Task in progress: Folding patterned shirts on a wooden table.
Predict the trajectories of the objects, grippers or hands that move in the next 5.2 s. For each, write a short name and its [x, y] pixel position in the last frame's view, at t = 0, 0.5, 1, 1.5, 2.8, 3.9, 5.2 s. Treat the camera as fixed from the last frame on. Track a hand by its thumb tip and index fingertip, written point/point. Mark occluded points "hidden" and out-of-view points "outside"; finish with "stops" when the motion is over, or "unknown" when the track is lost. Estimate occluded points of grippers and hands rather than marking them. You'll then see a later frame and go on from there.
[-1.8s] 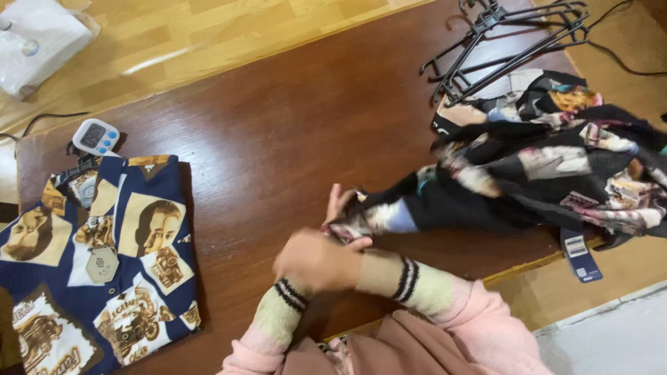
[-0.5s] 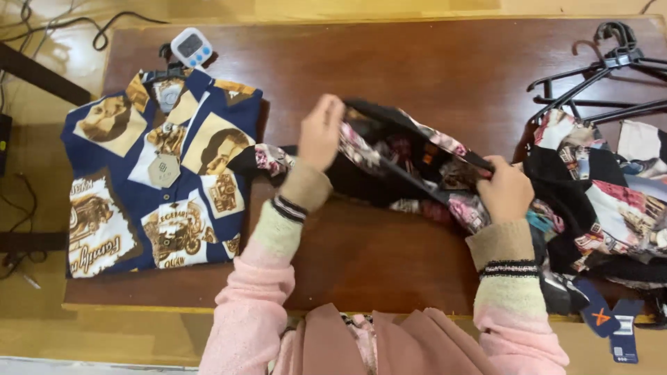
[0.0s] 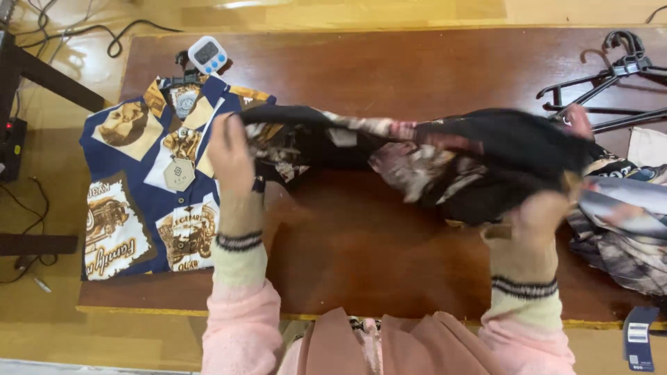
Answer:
black patterned shirt: [417, 156] [407, 106] [386, 128] [390, 123] [380, 175] stops
black plastic hanger: [620, 85] [620, 85] [620, 85] [620, 85] [608, 80] [415, 116] [439, 140]
left hand: [236, 118]/[247, 117] outside [314, 192]/[284, 194] [307, 166]/[297, 152] [371, 230]/[362, 192] [349, 172]/[340, 158] unknown
right hand: [559, 175]/[562, 154] [557, 42]/outside [455, 190]/[467, 192] [485, 158]/[466, 160] [549, 79]/[570, 95] [415, 90]/[428, 74] [464, 123]/[479, 113]

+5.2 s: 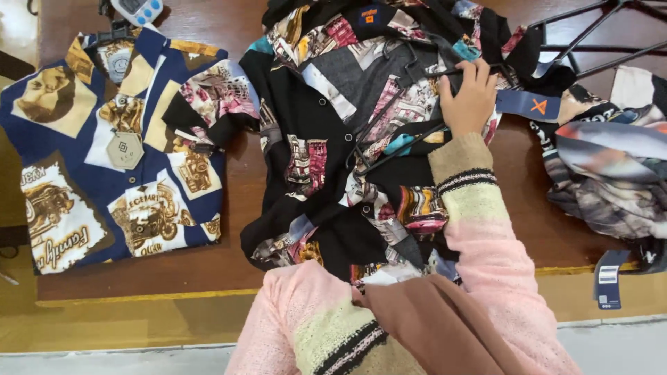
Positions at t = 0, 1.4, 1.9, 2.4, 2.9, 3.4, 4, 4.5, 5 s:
black plastic hanger: [417, 102] [410, 99] [412, 68] [408, 32] [381, 16] [352, 30] [344, 47] stops
right hand: [443, 79]/[459, 66] [442, 73]/[455, 64] [449, 61]/[460, 53] [436, 48]/[441, 45] [414, 28]/[418, 30] [404, 47]/[412, 43] [451, 42]/[458, 32] [443, 171]/[446, 155] [440, 212]/[445, 213]

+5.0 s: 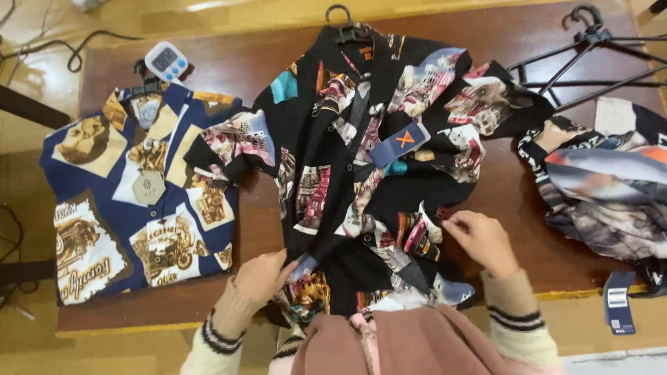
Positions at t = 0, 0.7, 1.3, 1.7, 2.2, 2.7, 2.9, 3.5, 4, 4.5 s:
black patterned shirt: [365, 172] [376, 197] [376, 199] [375, 195] [375, 190] [370, 179] [374, 179] [380, 174] stops
left hand: [294, 264]/[284, 255] [274, 273]/[267, 269] [333, 140]/[331, 122] [313, 131]/[285, 110] [314, 131]/[304, 109] [339, 112]/[336, 99] [355, 119]/[352, 100] [371, 108]/[366, 92] [374, 113]/[371, 79] [373, 111]/[359, 85]
right hand: [447, 225]/[452, 226] [504, 232]/[508, 222] [397, 87]/[390, 73] [363, 126]/[369, 115] [385, 103]/[385, 94] [422, 79]/[439, 50] [447, 89]/[479, 67] [509, 98]/[527, 101] [533, 73]/[548, 63] [391, 91]/[401, 79]

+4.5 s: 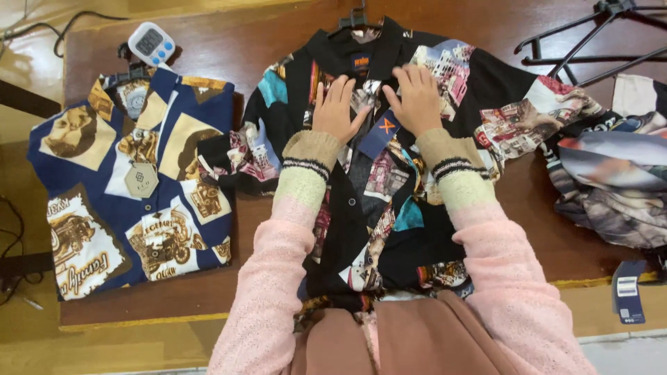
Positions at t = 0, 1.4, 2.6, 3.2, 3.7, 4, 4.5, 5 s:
left hand: [367, 106]/[352, 80] [323, 135]/[321, 112] [380, 158]/[379, 153] [350, 78]/[357, 66] [353, 70]/[352, 49] [369, 158]/[367, 147] [371, 159]/[370, 150] [372, 167]/[374, 163]
right hand: [385, 85]/[395, 72] [392, 136]/[391, 117] [381, 132]/[393, 116] [391, 113]/[392, 111] [390, 114]/[391, 101] [383, 151]/[400, 157] [381, 151]/[405, 148] [380, 159]/[381, 155]

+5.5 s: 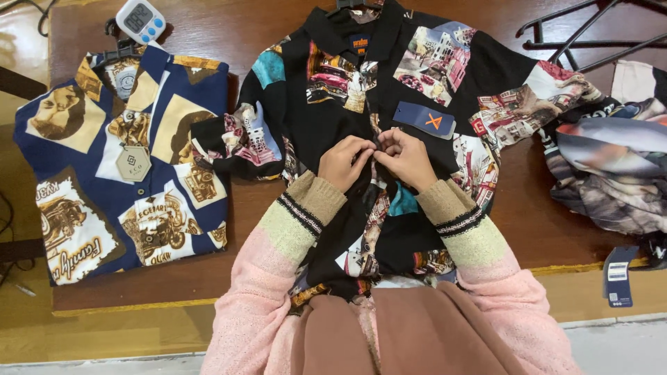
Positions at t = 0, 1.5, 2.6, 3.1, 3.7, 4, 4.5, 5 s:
black patterned shirt: [375, 156] [373, 157] [371, 156] [376, 153] [381, 140] [370, 146] [369, 155] [369, 155]
left hand: [370, 152]/[372, 148] [369, 147]/[368, 142] [361, 146]/[363, 137] [376, 81]/[367, 62] [372, 123]/[366, 126] [354, 177]/[348, 171] [364, 176]/[362, 172] [365, 180]/[366, 172]
right hand: [376, 154]/[380, 142] [373, 154]/[374, 147] [377, 144]/[377, 142] [365, 164]/[365, 158] [389, 157]/[386, 149] [369, 178]/[371, 162] [375, 176]/[383, 169] [376, 174]/[374, 164]

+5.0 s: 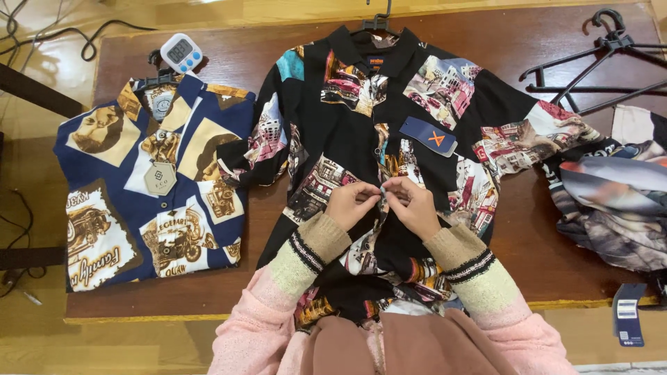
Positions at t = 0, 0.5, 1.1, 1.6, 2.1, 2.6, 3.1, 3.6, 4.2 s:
black patterned shirt: [381, 175] [379, 177] [380, 176] [383, 174] [386, 168] [384, 154] [379, 163] [382, 169] [383, 205]
left hand: [376, 200]/[377, 192] [372, 196]/[375, 189] [376, 195]/[375, 189] [377, 195]/[377, 189] [386, 109]/[384, 89] [384, 104]/[378, 91] [359, 273]/[356, 257] [311, 205]/[300, 195] [306, 156]/[306, 147]
right hand: [386, 194]/[385, 184] [382, 198]/[386, 186] [379, 200]/[385, 185] [387, 196]/[399, 189] [395, 200]/[391, 191] [428, 200]/[425, 187] [424, 263]/[409, 247] [469, 203]/[488, 173] [451, 165]/[448, 148]

